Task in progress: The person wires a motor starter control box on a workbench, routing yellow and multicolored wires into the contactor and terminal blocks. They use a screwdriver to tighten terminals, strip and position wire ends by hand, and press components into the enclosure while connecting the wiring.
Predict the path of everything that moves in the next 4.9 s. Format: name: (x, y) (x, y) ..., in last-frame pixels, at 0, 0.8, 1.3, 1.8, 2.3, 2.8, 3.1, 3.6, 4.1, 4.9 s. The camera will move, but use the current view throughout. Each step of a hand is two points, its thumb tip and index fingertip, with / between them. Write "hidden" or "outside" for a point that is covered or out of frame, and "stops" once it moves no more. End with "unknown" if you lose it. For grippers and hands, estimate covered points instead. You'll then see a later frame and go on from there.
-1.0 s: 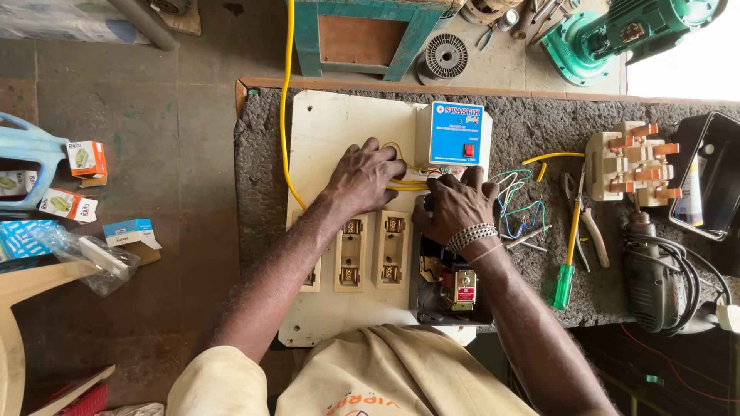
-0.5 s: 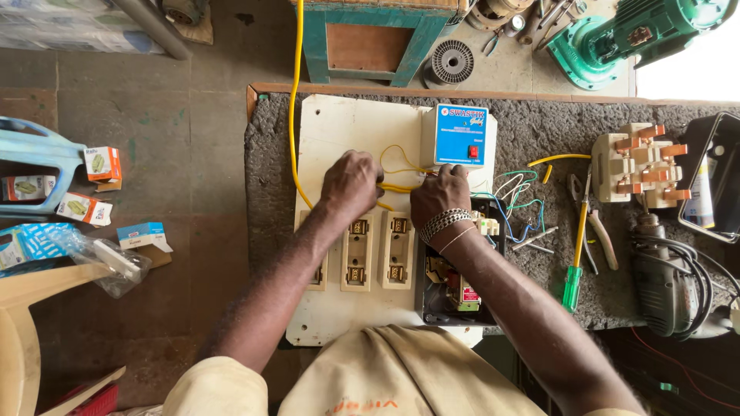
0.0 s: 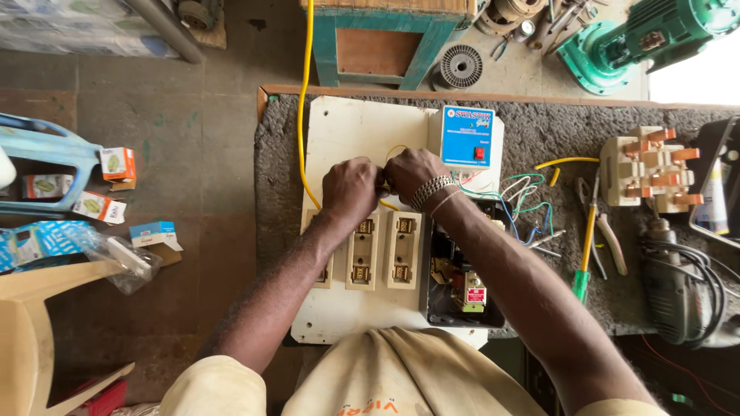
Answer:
long yellow wire: (302, 98) (302, 98) (302, 98) (307, 75) (434, 155) (393, 134) (399, 134) (387, 143) (354, 124) (316, 122)
short yellow wire: (385, 187) (384, 191) (374, 188) (360, 189) (416, 184) stops
left hand: (372, 165)/(371, 176) (378, 179)/(375, 176) (368, 198)/(373, 178) (355, 74)/(331, 49) (440, 150)/(416, 157) (406, 135)/(388, 132) (405, 130)/(387, 129) (394, 144)/(380, 137) (435, 158)/(432, 143) (419, 175)/(409, 170)
right hand: (393, 182)/(395, 182) (394, 180)/(397, 176) (392, 171)/(390, 169) (385, 171)/(383, 172) (527, 165)/(536, 133) (477, 170)/(480, 162) (494, 173)/(497, 160) (485, 197)/(491, 178) (462, 181)/(470, 179) (475, 230)/(472, 191)

